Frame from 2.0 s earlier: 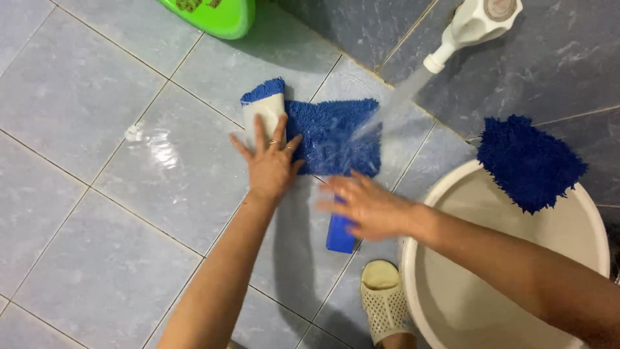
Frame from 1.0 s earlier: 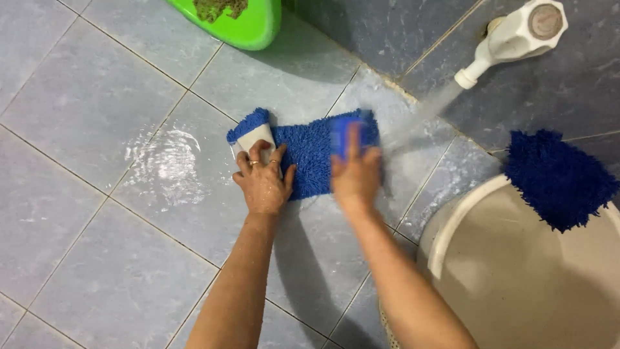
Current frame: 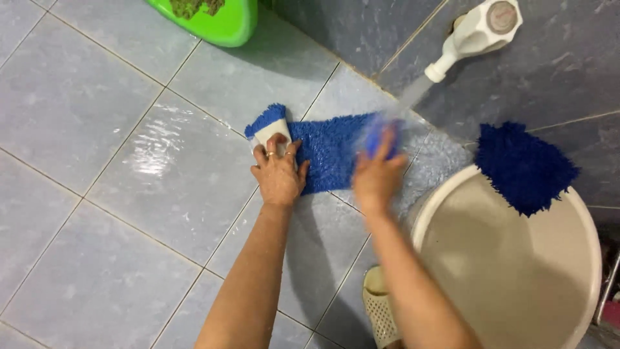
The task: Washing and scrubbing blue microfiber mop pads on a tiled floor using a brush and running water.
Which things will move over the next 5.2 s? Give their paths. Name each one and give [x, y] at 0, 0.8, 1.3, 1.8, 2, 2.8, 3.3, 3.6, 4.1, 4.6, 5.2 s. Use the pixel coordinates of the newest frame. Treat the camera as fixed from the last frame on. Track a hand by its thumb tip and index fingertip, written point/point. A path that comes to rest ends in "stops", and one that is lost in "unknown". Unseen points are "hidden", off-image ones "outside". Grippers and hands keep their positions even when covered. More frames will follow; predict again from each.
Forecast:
blue microfiber mop pad with white backing: [320, 152] [318, 157] [291, 157] [306, 152] [318, 150] [310, 149] [317, 139] [315, 154] [311, 156] [324, 154] [334, 157]
blue scrub brush: [382, 141] [379, 132] [231, 140] [243, 115] [212, 132] [312, 217] [312, 217] [312, 217] [341, 140] [216, 127] [315, 138]
left hand: [304, 164]/[296, 145] [298, 169]/[298, 148] [205, 172]/[190, 149] [276, 163]/[267, 136] [227, 165]/[212, 157] [288, 189]/[287, 181] [262, 148]/[266, 143] [279, 199]/[283, 187] [353, 164]/[347, 126] [237, 139]/[229, 109] [323, 154]/[322, 122]
right hand: [362, 156]/[390, 128] [368, 144]/[387, 128] [320, 156]/[326, 129] [331, 183]/[353, 136] [350, 180]/[372, 140] [339, 163]/[370, 142] [363, 180]/[374, 139] [359, 162]/[377, 131] [368, 152]/[376, 139] [368, 147]/[374, 130] [345, 148]/[357, 135]

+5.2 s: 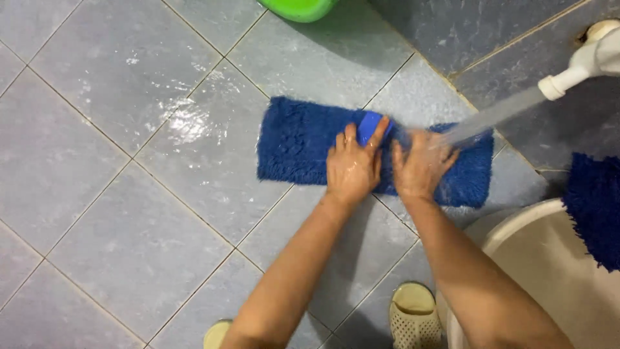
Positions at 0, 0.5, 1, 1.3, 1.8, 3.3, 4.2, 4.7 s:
blue microfiber mop pad with white backing: [383, 155] [394, 161] [403, 159] [401, 153] [403, 155] [362, 138] [360, 152] [415, 145]
blue scrub brush: [371, 134] [378, 131] [251, 93] [343, 98] [385, 113] [378, 296] stops
left hand: [375, 152]/[383, 118] [376, 144]/[381, 112] [276, 111]/[266, 80] [354, 120]/[359, 88] [382, 132]/[397, 104] [343, 183]/[360, 135] [360, 144]/[353, 120] [394, 120]/[388, 110]
right hand: [397, 147]/[414, 136] [408, 147]/[427, 155] [444, 153]/[445, 158] [443, 153]/[446, 157] [442, 152]/[445, 154] [418, 144]/[433, 135] [379, 148]/[394, 135] [425, 129]/[442, 118]

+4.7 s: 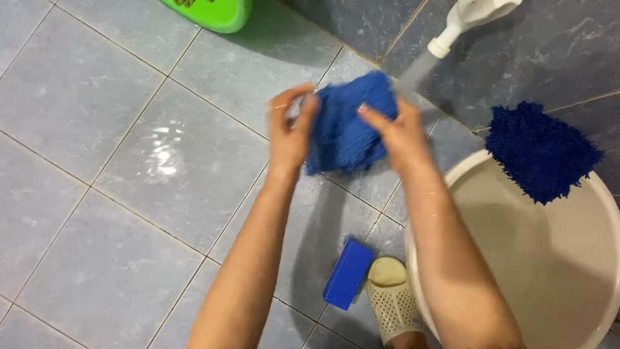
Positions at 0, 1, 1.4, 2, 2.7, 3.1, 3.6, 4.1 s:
blue microfiber mop pad with white backing: [349, 124] [333, 134] [368, 121] [369, 121] [210, 164] [207, 188] [215, 169] [226, 164]
white plastic faucet knob: [492, 7] [492, 7] [492, 7] outside [466, 21] stops
left hand: [320, 103]/[315, 96] [349, 107]/[339, 119] [350, 150]/[317, 123] [371, 136]/[379, 102] [187, 214]/[169, 147] [194, 231]/[159, 203] [161, 199]/[167, 193] [194, 170]/[238, 180]
right hand: [356, 110]/[370, 98] [323, 132]/[339, 125] [396, 100]/[414, 94] [485, 42]/outside [239, 116]/[228, 153] [246, 130]/[228, 134] [234, 125]/[224, 102] [206, 123]/[216, 83]

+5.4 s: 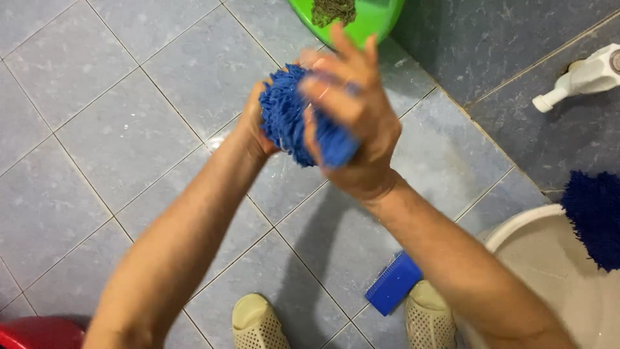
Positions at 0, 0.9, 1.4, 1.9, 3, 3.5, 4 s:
blue microfiber mop pad with white backing: [302, 116] [334, 150] [361, 142] [356, 121] [338, 177] [336, 176] [331, 171]
left hand: [303, 60]/[302, 76] [307, 96]/[337, 131] [357, 176]/[327, 107] [332, 87]/[332, 95] [377, 157]/[360, 170] [361, 157]/[354, 168] [361, 147]/[347, 155]
right hand: [309, 115]/[309, 95] [332, 144]/[342, 148] [380, 97]/[394, 88] [398, 81]/[407, 67] [283, 229]/[292, 227] [285, 210]/[288, 212] [296, 211]/[297, 215]

